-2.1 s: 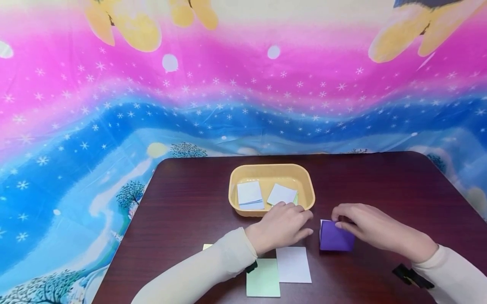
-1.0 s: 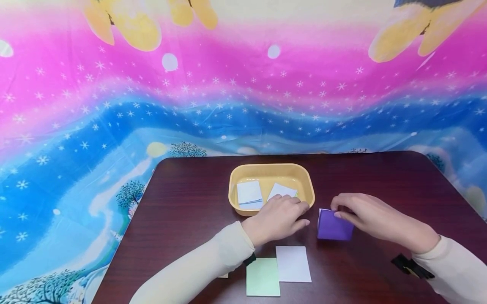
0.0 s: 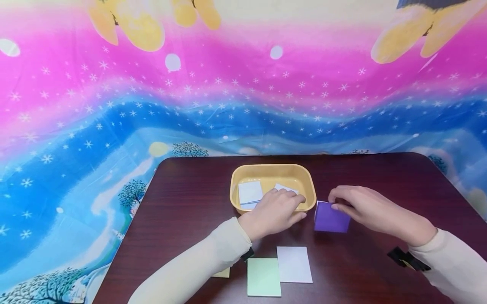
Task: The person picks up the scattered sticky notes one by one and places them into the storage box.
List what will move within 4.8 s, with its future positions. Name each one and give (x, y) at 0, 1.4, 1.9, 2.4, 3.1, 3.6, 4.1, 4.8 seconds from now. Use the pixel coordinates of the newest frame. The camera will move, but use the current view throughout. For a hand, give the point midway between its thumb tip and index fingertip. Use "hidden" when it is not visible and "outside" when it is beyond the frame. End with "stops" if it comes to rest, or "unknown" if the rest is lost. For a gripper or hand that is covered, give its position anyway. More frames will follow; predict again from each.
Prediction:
purple sticky note pad: (333, 217) (317, 207) (312, 201) (305, 194) (297, 191) (293, 195) (292, 198) (291, 198)
left hand: (308, 209) (297, 202) (294, 198) (290, 195) (281, 191) (279, 191) (276, 191) (275, 194)
right hand: (336, 208) (320, 198) (315, 191) (308, 185) (299, 182) (294, 186) (292, 190) (291, 192)

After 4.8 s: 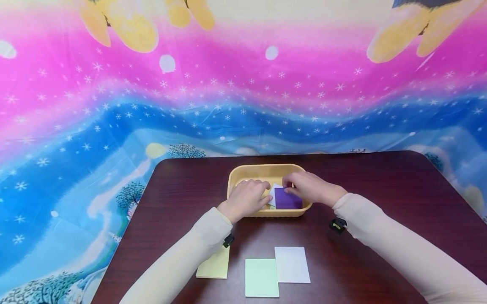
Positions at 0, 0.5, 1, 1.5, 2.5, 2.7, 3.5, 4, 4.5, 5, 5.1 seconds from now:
left hand: (272, 194) (271, 195) (271, 195) (271, 194) (268, 193) (268, 193) (263, 197) (261, 199) (255, 200) (247, 201) (246, 201)
right hand: (288, 192) (285, 192) (284, 192) (283, 191) (282, 195) (282, 196) (277, 205) (275, 210) (272, 216) (267, 224) (267, 224)

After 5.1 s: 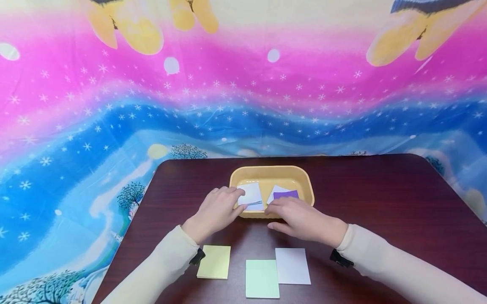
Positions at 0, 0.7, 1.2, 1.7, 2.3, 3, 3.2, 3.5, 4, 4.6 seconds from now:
left hand: (247, 201) (240, 202) (236, 206) (233, 212) (229, 222) (225, 233) (224, 237) (224, 244) (221, 254) (220, 257)
right hand: (268, 223) (264, 231) (263, 238) (262, 243) (260, 248) (257, 247) (256, 247) stops

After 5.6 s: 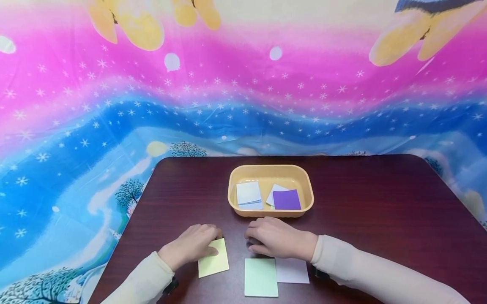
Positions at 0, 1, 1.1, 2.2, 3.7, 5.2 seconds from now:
yellow sticky note pad: (213, 258) (212, 246) (212, 244) (210, 232) (212, 221) (222, 208)
left hand: (219, 249) (217, 235) (217, 235) (215, 225) (215, 215) (225, 202)
right hand: (251, 246) (247, 242) (247, 242) (245, 238) (244, 233) (248, 223)

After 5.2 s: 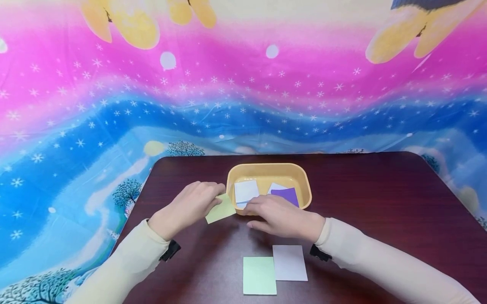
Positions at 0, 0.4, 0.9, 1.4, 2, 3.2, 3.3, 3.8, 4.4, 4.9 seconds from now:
yellow sticky note pad: (219, 208) (223, 203) (228, 197) (235, 193) (240, 189) (250, 190) stops
left hand: (222, 201) (227, 196) (229, 192) (234, 188) (239, 182) (253, 184) (254, 185) (254, 188) (254, 188) (257, 184)
right hand: (246, 222) (251, 219) (255, 216) (258, 211) (263, 206) (267, 201) stops

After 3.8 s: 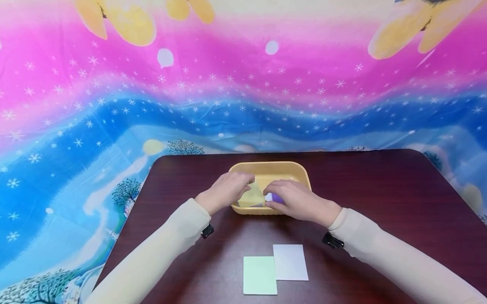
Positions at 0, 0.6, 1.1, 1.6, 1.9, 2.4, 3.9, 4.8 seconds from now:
left hand: (254, 187) (254, 187) (257, 183) (258, 182) (259, 183) (261, 185) (267, 196) (270, 203)
right hand: (267, 201) (266, 202) (266, 201) (266, 200) (266, 200) (267, 201) (274, 207) (279, 213)

